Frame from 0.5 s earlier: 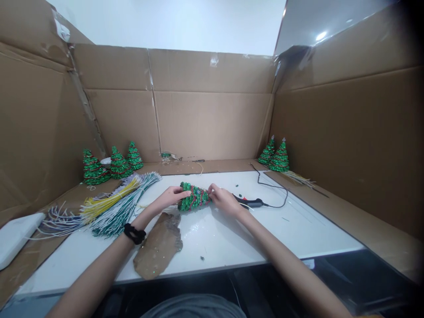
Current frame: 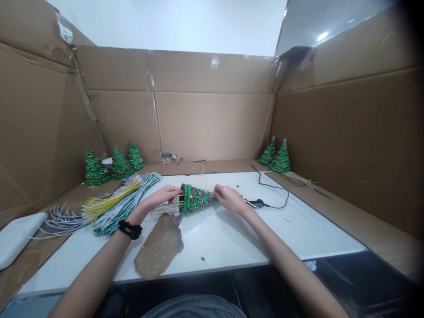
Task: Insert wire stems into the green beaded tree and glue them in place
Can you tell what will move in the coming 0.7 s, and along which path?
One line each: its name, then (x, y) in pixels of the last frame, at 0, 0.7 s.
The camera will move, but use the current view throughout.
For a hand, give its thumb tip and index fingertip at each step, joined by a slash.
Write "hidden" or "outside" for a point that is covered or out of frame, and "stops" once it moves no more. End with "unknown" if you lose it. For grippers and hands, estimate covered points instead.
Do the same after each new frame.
left hand: (182, 195)/(175, 201) (190, 206)/(198, 204)

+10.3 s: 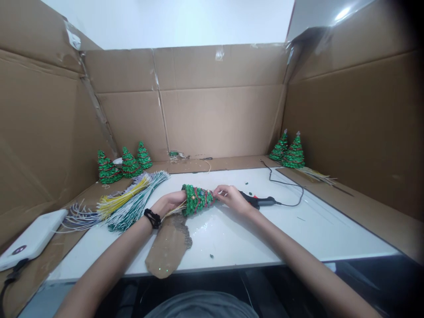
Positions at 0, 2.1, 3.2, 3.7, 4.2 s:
left hand: (205, 189)/(210, 191) (202, 186)/(207, 188) (197, 198)/(202, 196) stops

